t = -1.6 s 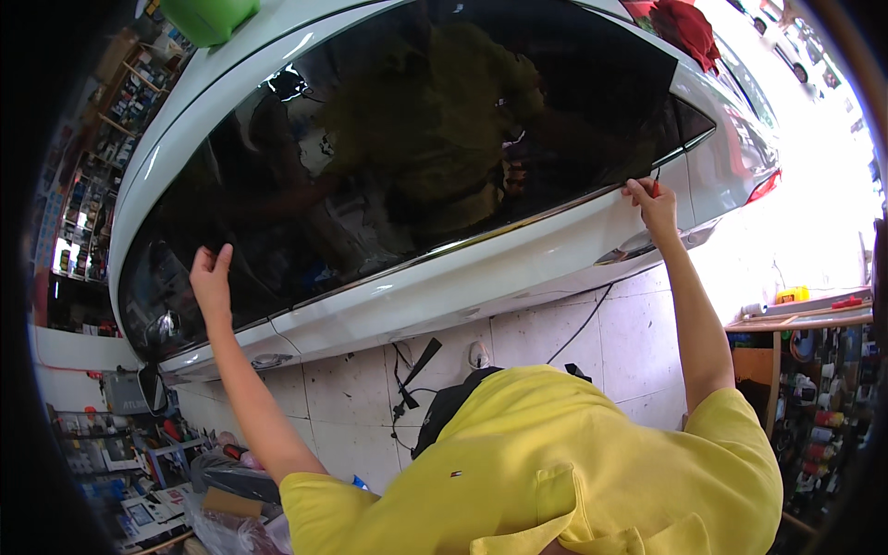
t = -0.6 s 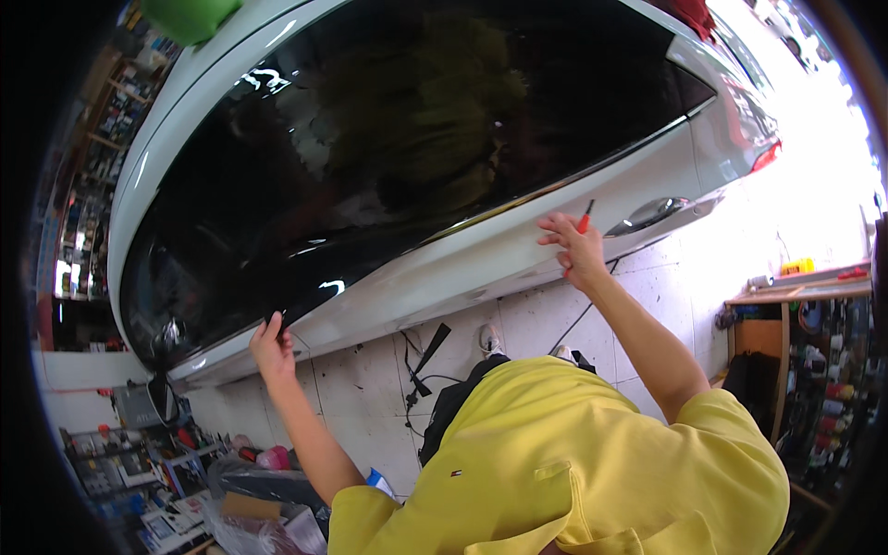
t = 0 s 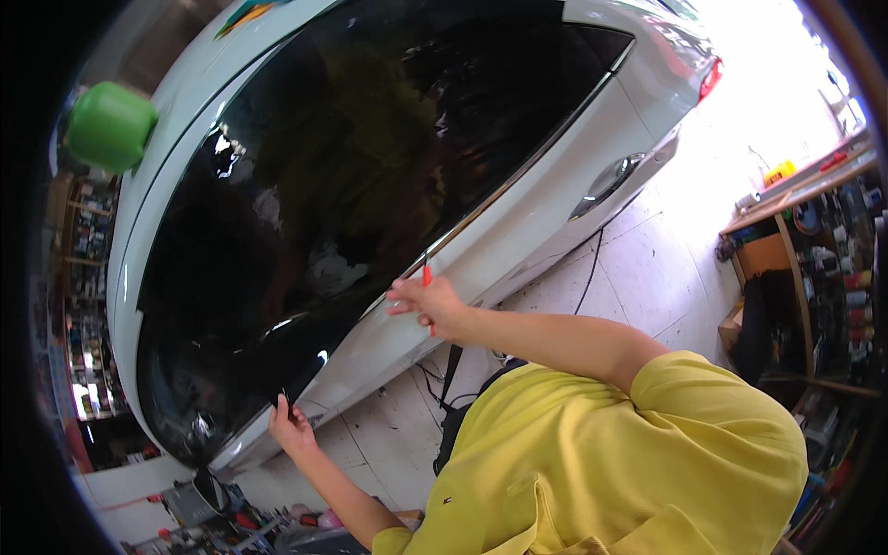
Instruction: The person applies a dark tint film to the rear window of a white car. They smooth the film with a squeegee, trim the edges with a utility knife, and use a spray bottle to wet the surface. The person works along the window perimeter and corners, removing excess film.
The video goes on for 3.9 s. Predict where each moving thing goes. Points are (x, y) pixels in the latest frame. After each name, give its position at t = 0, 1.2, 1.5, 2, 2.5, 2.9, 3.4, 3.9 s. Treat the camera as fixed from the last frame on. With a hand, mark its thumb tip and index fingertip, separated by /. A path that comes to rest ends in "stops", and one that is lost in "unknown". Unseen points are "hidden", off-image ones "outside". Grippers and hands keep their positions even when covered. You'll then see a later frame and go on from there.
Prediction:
dark tint film sheet: (340, 173) (356, 151) (362, 183) (360, 179) (383, 130) (385, 126) (357, 183) (327, 205)
red utility knife: (427, 277) (582, 124) (593, 127) (591, 126) (579, 109) (577, 107) (595, 102) (608, 90)
left hand: (277, 394)/(281, 399) (294, 367)/(294, 369) (296, 364)/(298, 366) (295, 363)/(299, 366) (283, 366)/(282, 365) (280, 367)/(277, 367) (292, 363)/(298, 370) (299, 358)/(305, 364)
right hand: (396, 282)/(397, 288) (551, 112)/(557, 127) (557, 116)/(566, 134) (558, 119)/(566, 134) (558, 102)/(565, 110) (557, 101)/(561, 111) (566, 98)/(572, 105) (578, 88)/(584, 97)

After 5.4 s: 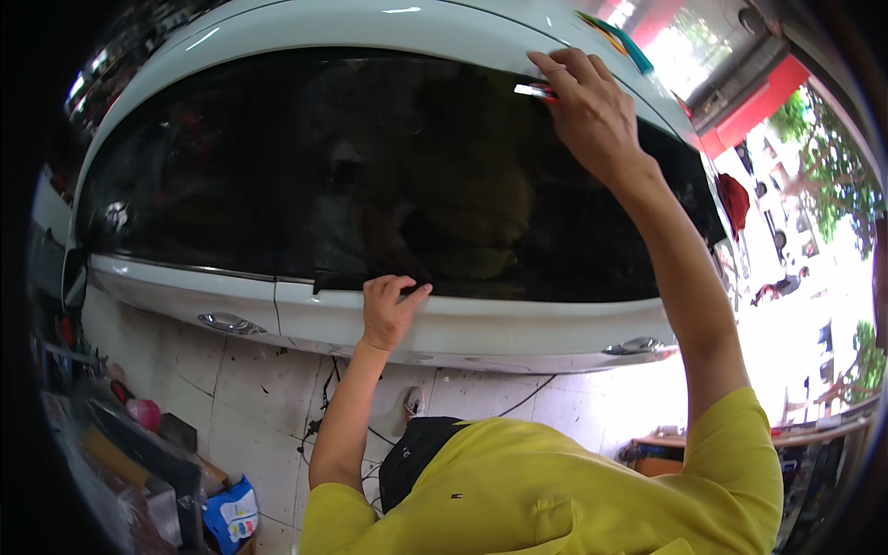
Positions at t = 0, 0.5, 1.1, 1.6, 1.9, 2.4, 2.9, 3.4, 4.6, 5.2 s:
dark tint film sheet: (497, 183) (452, 185) (448, 182) (434, 179) (435, 181) (414, 182) (424, 187) (514, 193) (525, 188) (613, 215)
red utility knife: (541, 93) (540, 118) (543, 85) (532, 84) (511, 74) (522, 60) (508, 75) (567, 310) (710, 268) (738, 278)
left hand: (413, 298)/(429, 286) (418, 300)/(431, 287) (418, 300)/(430, 287) (374, 293)/(380, 283) (360, 291)/(364, 280) (361, 290)/(364, 280) (359, 290)/(362, 279) (430, 301)/(445, 291) (399, 292)/(404, 280) (400, 293)/(407, 281)
right hand: (551, 98)/(543, 69) (526, 106)/(529, 100) (523, 94)/(526, 82) (522, 86)/(528, 72) (496, 86)/(506, 68) (493, 75)/(505, 62) (517, 75)/(506, 62) (561, 324)/(551, 295) (701, 255)/(711, 249) (722, 260)/(727, 254)

